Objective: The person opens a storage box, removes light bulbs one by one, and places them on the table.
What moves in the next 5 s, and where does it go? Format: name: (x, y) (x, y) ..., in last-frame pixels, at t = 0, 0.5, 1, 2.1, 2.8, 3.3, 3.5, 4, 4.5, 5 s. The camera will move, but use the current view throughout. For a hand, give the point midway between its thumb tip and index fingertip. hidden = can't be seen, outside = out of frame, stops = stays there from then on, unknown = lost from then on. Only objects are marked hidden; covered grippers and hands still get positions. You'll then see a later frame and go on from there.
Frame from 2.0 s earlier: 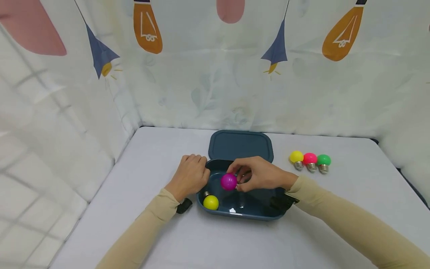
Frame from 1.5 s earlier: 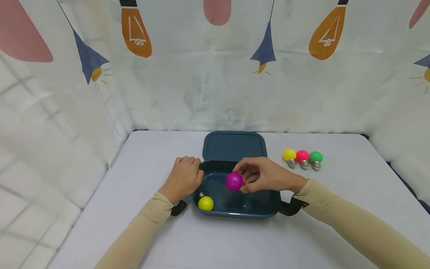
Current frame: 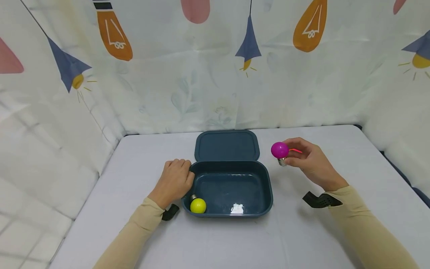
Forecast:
purple light bulb: (280, 152) (297, 144) (313, 141) (324, 148) (321, 150) (319, 151) stops
right hand: (278, 153) (296, 146) (312, 142) (320, 149) (319, 152) (321, 151) (322, 149) (324, 143) (301, 139) (265, 155)

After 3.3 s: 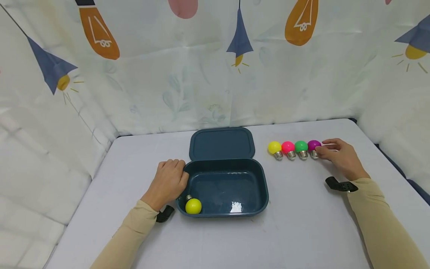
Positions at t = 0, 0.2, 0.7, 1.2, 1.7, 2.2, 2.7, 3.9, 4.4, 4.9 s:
right hand: (316, 146) (317, 145) (319, 139) (295, 135) (259, 153) (228, 172) (206, 185) (185, 207) (188, 211) (192, 211)

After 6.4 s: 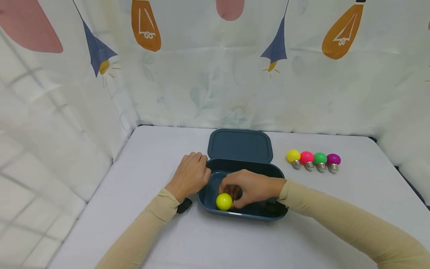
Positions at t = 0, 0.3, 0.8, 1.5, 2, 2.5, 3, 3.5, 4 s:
yellow light bulb: (225, 202) (229, 194) (248, 179) (289, 161) (303, 162) (309, 160) (307, 167) (307, 171) (306, 171)
right hand: (219, 204) (224, 196) (244, 181) (285, 162) (299, 162) (306, 161) (305, 169) (305, 171) (307, 172)

